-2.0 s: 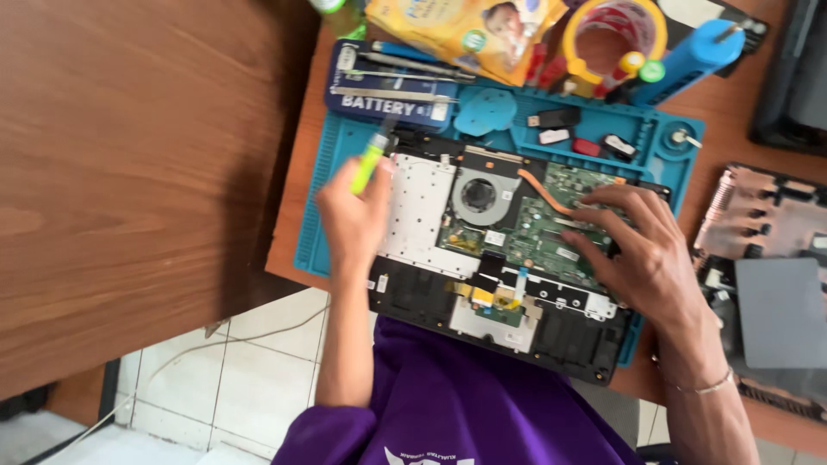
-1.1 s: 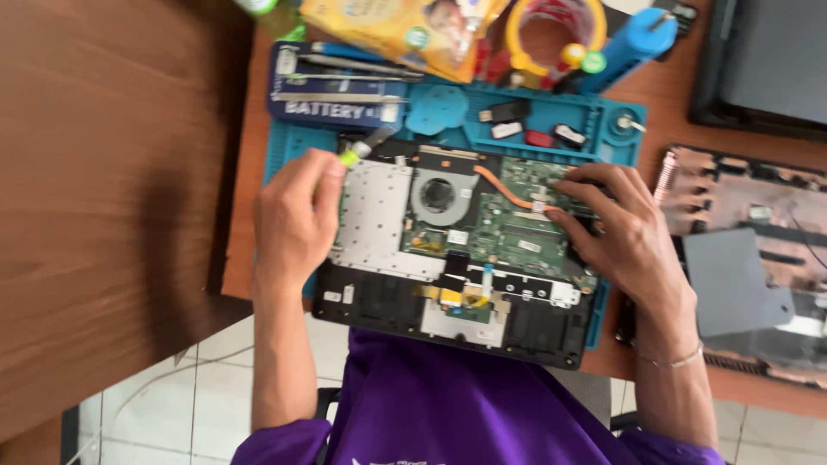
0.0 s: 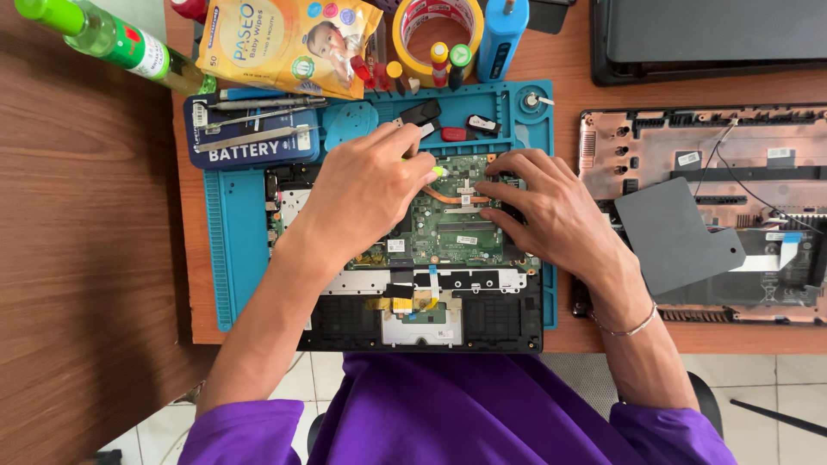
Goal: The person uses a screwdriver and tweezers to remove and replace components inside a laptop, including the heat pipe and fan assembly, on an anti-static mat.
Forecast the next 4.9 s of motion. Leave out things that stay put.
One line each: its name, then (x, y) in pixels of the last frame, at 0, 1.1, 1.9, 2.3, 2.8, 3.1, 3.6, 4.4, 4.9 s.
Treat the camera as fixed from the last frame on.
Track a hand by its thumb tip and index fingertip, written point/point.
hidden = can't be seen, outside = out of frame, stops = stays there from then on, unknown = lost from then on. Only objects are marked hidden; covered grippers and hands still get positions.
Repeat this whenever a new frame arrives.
left hand: (432, 178)/(415, 176) (466, 189)/(462, 181) (475, 173)/(474, 173) (479, 172)/(477, 170) (478, 174)/(477, 175) (469, 180)/(471, 169) (487, 177)/(485, 179) stops
right hand: (485, 213)/(479, 188) (483, 217)/(489, 194) (486, 217)/(493, 198) (484, 216)/(486, 193) stops

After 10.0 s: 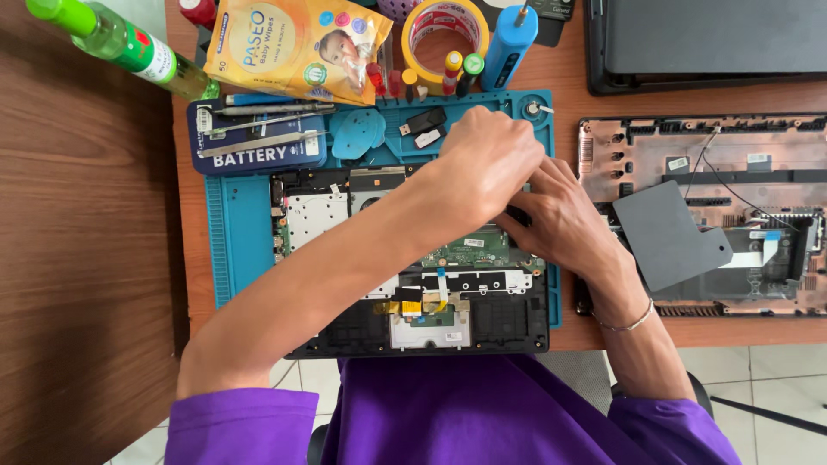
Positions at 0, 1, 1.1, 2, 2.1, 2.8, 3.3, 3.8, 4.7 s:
left hand: (497, 178)/(500, 174) (492, 183)/(499, 180) (498, 180)/(502, 178) (488, 183)/(492, 180) (487, 183)/(491, 180) (478, 186)/(480, 184) (479, 187)/(478, 185) (447, 187)/(439, 193) (395, 224)/(386, 217)
right hand: (498, 217)/(500, 198) (503, 220)/(502, 202) (503, 220)/(501, 200) (497, 217)/(496, 195) (498, 217)/(497, 196) (497, 218)/(494, 197) (494, 218)/(493, 196) (485, 214)/(494, 186) (467, 218)/(467, 201)

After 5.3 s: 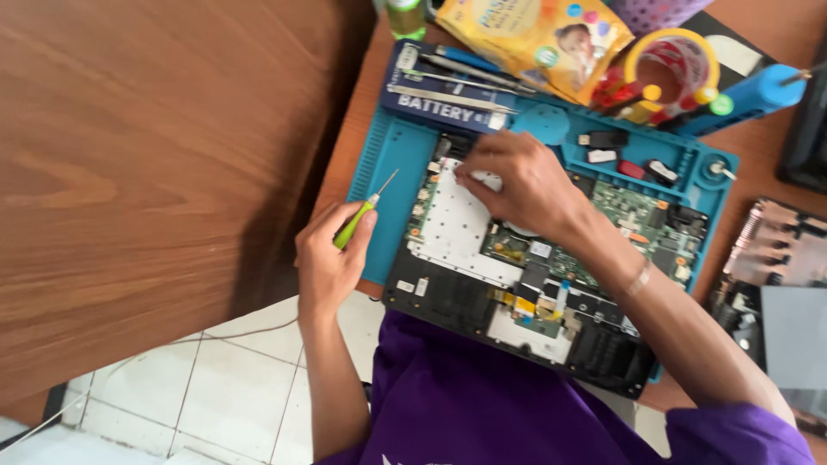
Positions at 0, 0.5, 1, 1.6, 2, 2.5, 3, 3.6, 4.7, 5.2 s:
green-handled screwdriver: (364, 211) (344, 218) (367, 208) (503, 205) (531, 204) (515, 206) (494, 203) (514, 226) (538, 234) hidden
left hand: (373, 212)/(366, 208) (352, 218)/(348, 215) (375, 210)/(368, 207) (503, 212)/(503, 200) (528, 210)/(522, 200) (518, 211)/(510, 203) (499, 205)/(492, 200) (511, 231)/(507, 223) (530, 237)/(523, 235) (556, 260)/(548, 262)
right hand: (462, 183)/(461, 175) (409, 147)/(411, 146) (424, 164)/(415, 139) (603, 229)/(613, 195) (623, 256)/(641, 213) (634, 262)/(649, 232) (635, 256)/(648, 231) (622, 258)/(642, 214) (620, 246)/(624, 221) (621, 244)/(627, 219)

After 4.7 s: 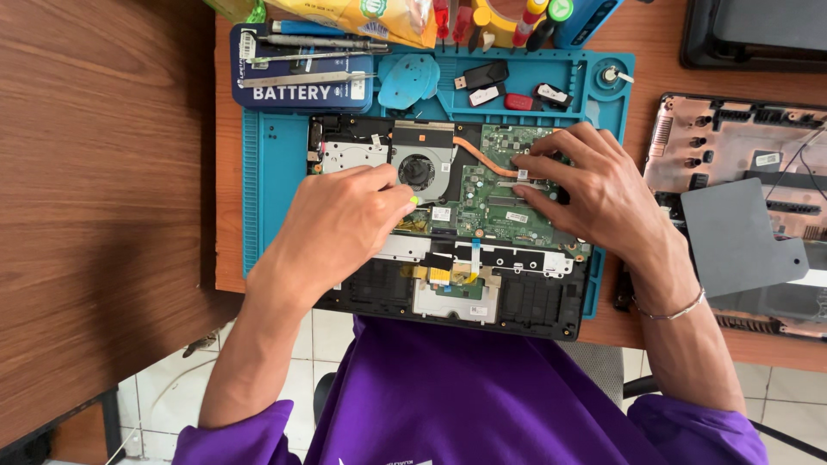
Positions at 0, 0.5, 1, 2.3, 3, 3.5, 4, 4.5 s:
left hand: (406, 207)/(400, 207) (448, 221)/(437, 227) (433, 201)/(442, 189) (452, 217)/(450, 221) (454, 221)/(454, 225) (458, 218)/(460, 217) (452, 215)/(452, 217) (450, 214)/(450, 218)

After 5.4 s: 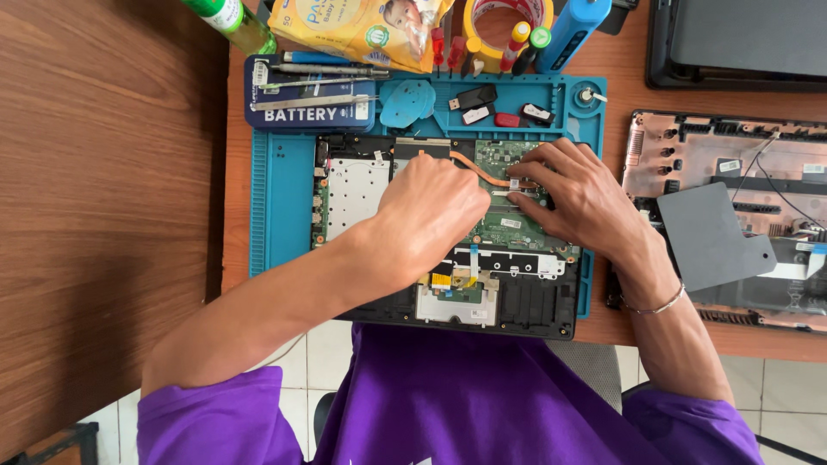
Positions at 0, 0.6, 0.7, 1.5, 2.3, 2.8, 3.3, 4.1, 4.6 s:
green-handled screwdriver: hidden hidden hidden hidden hidden hidden (327, 200) (344, 216) (348, 217)
left hand: (443, 216)/(441, 220) (427, 218)/(433, 220) (429, 216)/(433, 220) (432, 214)/(432, 216) (419, 206)/(419, 213) (411, 196)/(401, 200) (335, 201)/(331, 200) (351, 214)/(346, 215) (354, 216)/(346, 215)
right hand: (509, 196)/(509, 171) (528, 199)/(535, 159) (535, 201)/(543, 170) (530, 202)/(537, 178) (531, 200)/(536, 179) (528, 199)/(534, 177) (464, 218)/(461, 196) (451, 207)/(454, 202) (451, 211)/(453, 204)

